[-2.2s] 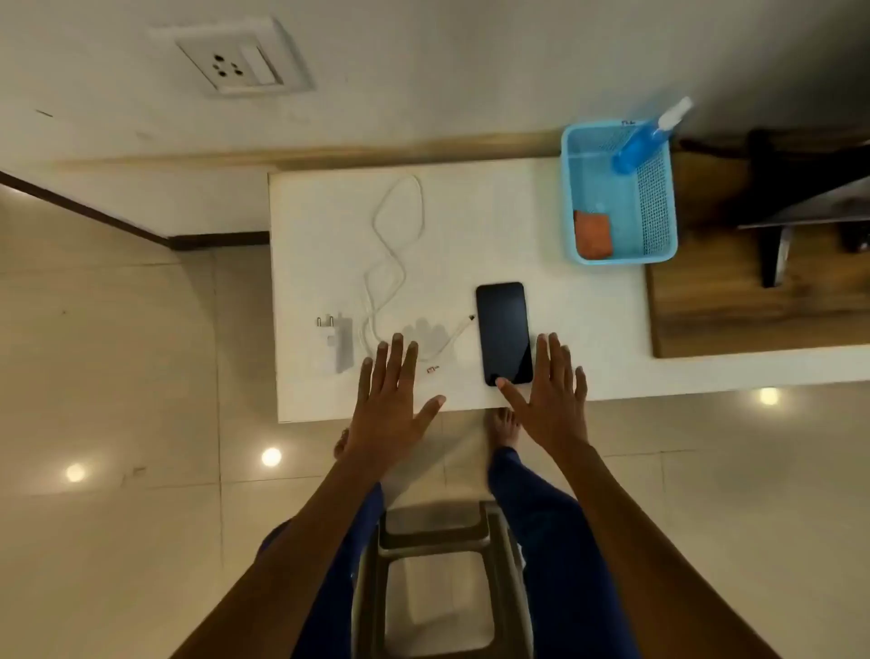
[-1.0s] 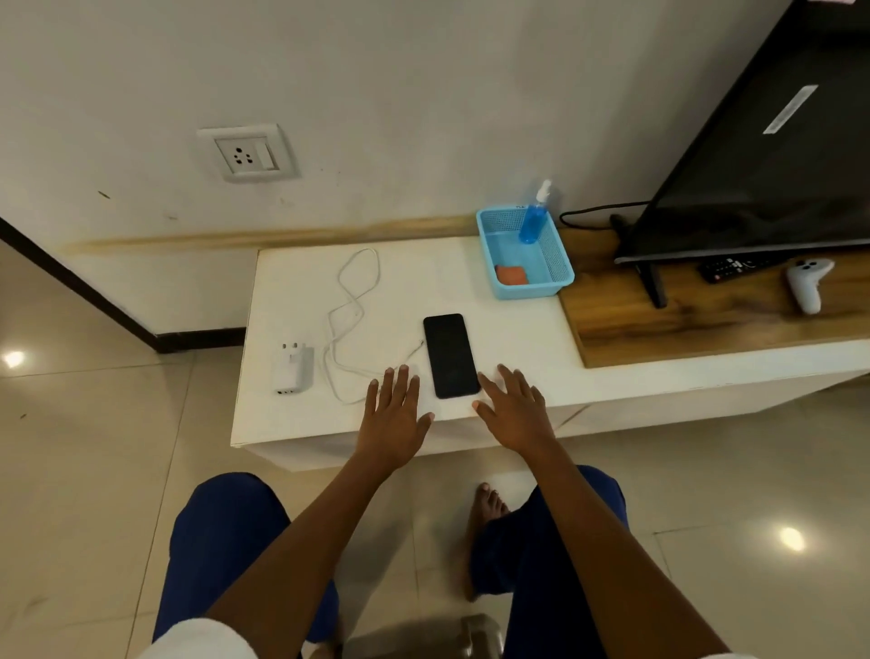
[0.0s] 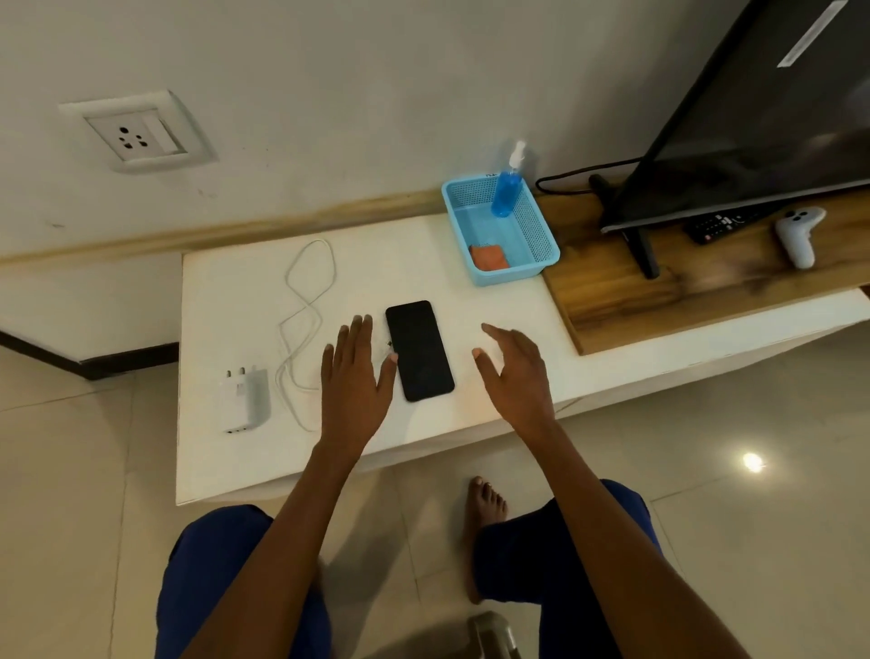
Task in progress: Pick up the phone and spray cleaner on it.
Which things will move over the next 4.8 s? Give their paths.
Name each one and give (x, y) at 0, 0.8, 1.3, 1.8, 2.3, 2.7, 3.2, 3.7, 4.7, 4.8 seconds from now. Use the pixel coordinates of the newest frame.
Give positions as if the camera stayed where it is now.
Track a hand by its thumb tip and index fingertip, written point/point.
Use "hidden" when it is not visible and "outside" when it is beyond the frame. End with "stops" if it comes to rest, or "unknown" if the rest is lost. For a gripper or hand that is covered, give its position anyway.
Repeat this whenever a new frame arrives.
blue spray bottle: (508, 186) (508, 184) (494, 182) (434, 333) (414, 337) (424, 344) (426, 345) (432, 340) (478, 311) (484, 317)
clear bottle cap: (521, 148) (519, 148) (524, 137) (414, 284) (369, 317) (386, 325) (389, 326) (398, 328) (381, 276) (387, 274)
left hand: (388, 356)/(364, 322) (396, 302)/(369, 268) (370, 296)/(362, 275) (344, 317)/(344, 293) (365, 318)/(370, 308) (385, 328)/(392, 319) (387, 327)/(396, 319) (400, 328)/(409, 317) (382, 280)/(388, 272) (388, 278)/(394, 273)
right hand: (477, 351)/(486, 327) (494, 176)/(519, 174) (487, 176)/(502, 169) (414, 307)/(415, 301) (391, 338)/(390, 314) (397, 336)/(394, 323) (401, 334)/(400, 324) (407, 333)/(406, 320) (450, 301)/(463, 282) (462, 308)/(474, 286)

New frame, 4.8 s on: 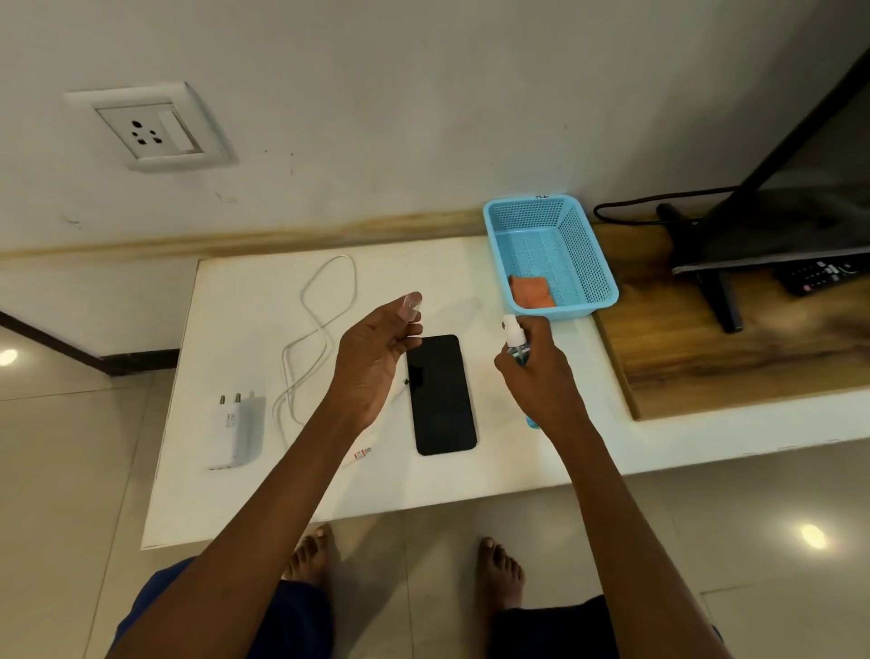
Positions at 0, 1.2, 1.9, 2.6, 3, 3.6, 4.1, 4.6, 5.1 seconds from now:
black smartphone: (440, 394) (440, 394) (439, 389) (440, 364) stops
blue spray bottle: (521, 361) (519, 370) (530, 373) (513, 374) (501, 384) (474, 379) (472, 378) (473, 378) (498, 366)
left hand: (410, 310)/(418, 304) (447, 359)/(402, 335) (483, 426)/(412, 382) (435, 413)/(394, 339) (432, 410)/(396, 363) (421, 413)/(387, 357) stops
right hand: (495, 350)/(512, 325) (485, 348)/(502, 305) (495, 357)/(503, 314) (481, 361)/(494, 321) (471, 374)/(481, 334) (454, 367)/(457, 338) (454, 364)/(458, 339) (456, 364)/(463, 342) (480, 349)/(487, 326)

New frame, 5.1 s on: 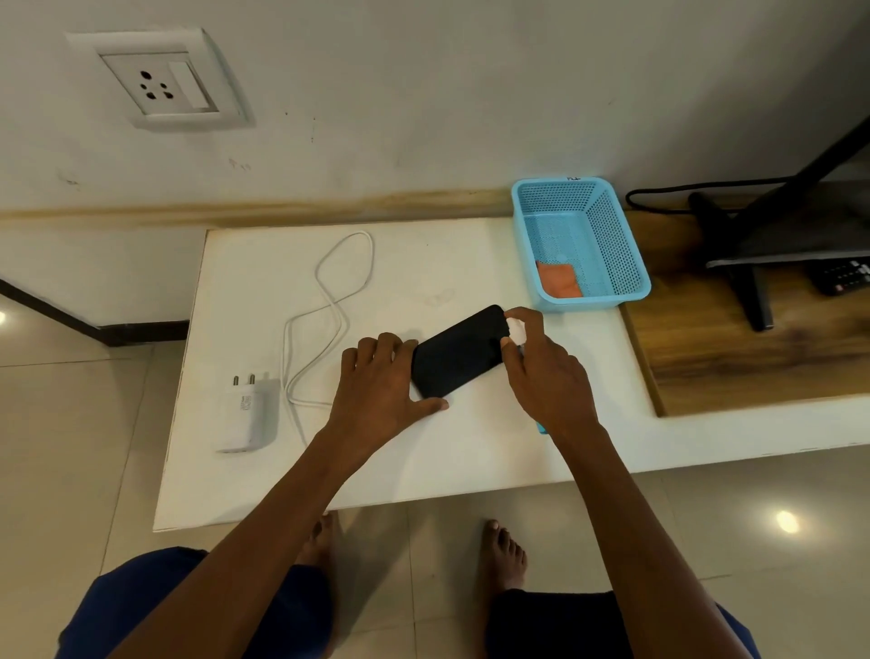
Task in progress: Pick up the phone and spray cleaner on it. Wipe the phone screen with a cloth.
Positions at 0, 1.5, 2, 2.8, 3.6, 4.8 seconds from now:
blue spray bottle: (523, 356) (546, 350) (574, 330) (583, 314) (584, 311) (633, 330)
clear bottle cap: hidden hidden hidden (549, 247) (556, 253) (657, 296)
left hand: (445, 398)/(410, 341) (426, 327)/(415, 303) (449, 290)/(442, 283) (552, 249)/(543, 236) (549, 246)/(543, 250) (554, 340)/(538, 298)
right hand: (506, 339)/(514, 315) (516, 349)/(545, 294) (539, 336)/(567, 278) (553, 317)/(582, 282) (565, 309)/(582, 273) (624, 324)/(644, 302)

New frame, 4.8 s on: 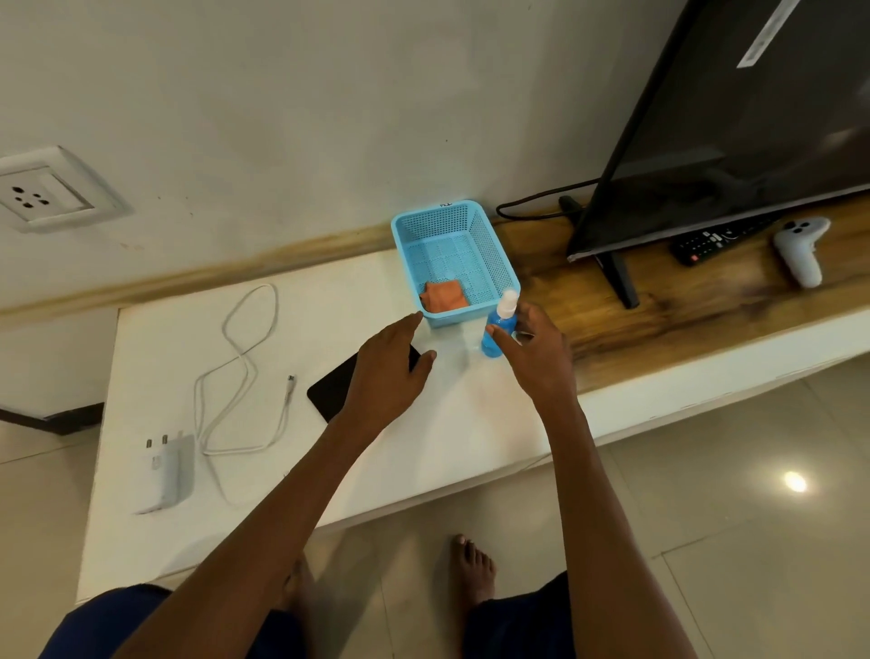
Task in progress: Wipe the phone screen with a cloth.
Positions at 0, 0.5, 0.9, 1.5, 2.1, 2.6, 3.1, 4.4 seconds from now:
orange cloth: (443, 296) (443, 296) (443, 296) (401, 316) (340, 346) (351, 370) (357, 372) (350, 385)
left hand: (431, 351)/(415, 316) (392, 347)/(385, 311) (339, 346)/(332, 314) (307, 344)/(305, 317) (284, 372)/(281, 351) (320, 429)/(287, 370) (342, 425)/(304, 383) (340, 419)/(306, 379)
right hand: (491, 325)/(510, 303) (495, 312)/(535, 277) (382, 350)/(384, 329) (422, 279)/(436, 273) (350, 328)/(352, 322) (365, 361)/(362, 354) (370, 402)/(354, 382) (350, 435)/(354, 384)

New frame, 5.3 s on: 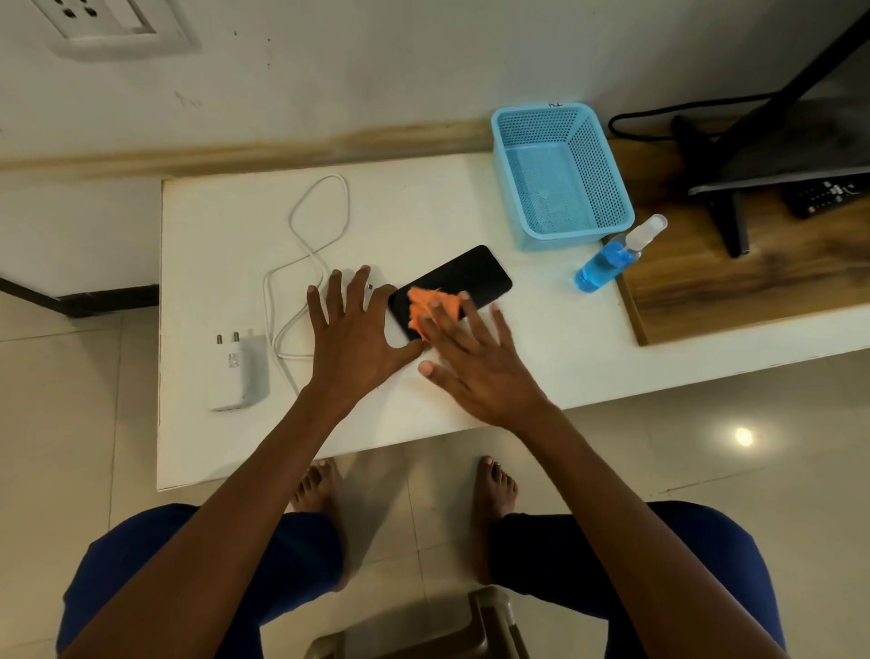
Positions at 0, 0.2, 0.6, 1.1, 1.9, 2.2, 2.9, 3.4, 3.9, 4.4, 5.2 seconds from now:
orange cloth: (432, 310) (432, 309) (494, 273) (455, 254) (481, 251) (427, 287) (479, 286) (486, 290) (479, 256) (455, 285) (434, 270)
right hand: (428, 366)/(430, 311) (427, 364)/(428, 312) (475, 316)/(496, 270) (438, 296)/(450, 255) (463, 291)/(481, 247) (416, 339)/(421, 288) (462, 340)/(475, 283) (472, 348)/(485, 288) (453, 304)/(473, 253) (452, 363)/(453, 280) (425, 370)/(437, 271)

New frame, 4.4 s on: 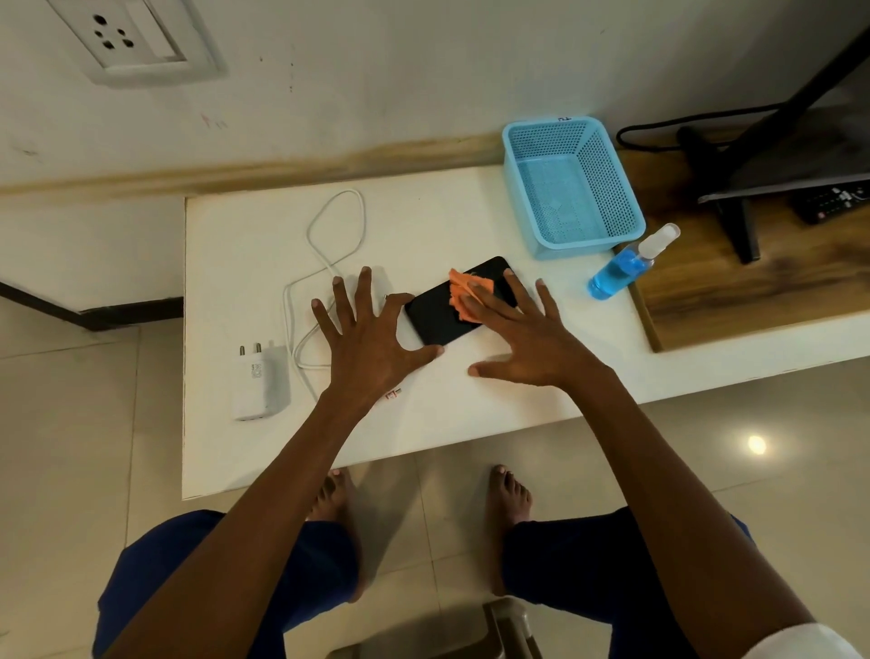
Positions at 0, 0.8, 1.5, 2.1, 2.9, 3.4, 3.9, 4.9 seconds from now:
orange cloth: (470, 295) (449, 280) (440, 288) (507, 274) (453, 326) (505, 280) (436, 302) (488, 290)
right hand: (468, 371)/(468, 290) (442, 379)/(452, 282) (426, 373)/(437, 293) (479, 347)/(503, 267) (442, 407)/(450, 326) (485, 335)/(499, 273) (426, 372)/(429, 307) (484, 344)/(486, 288)

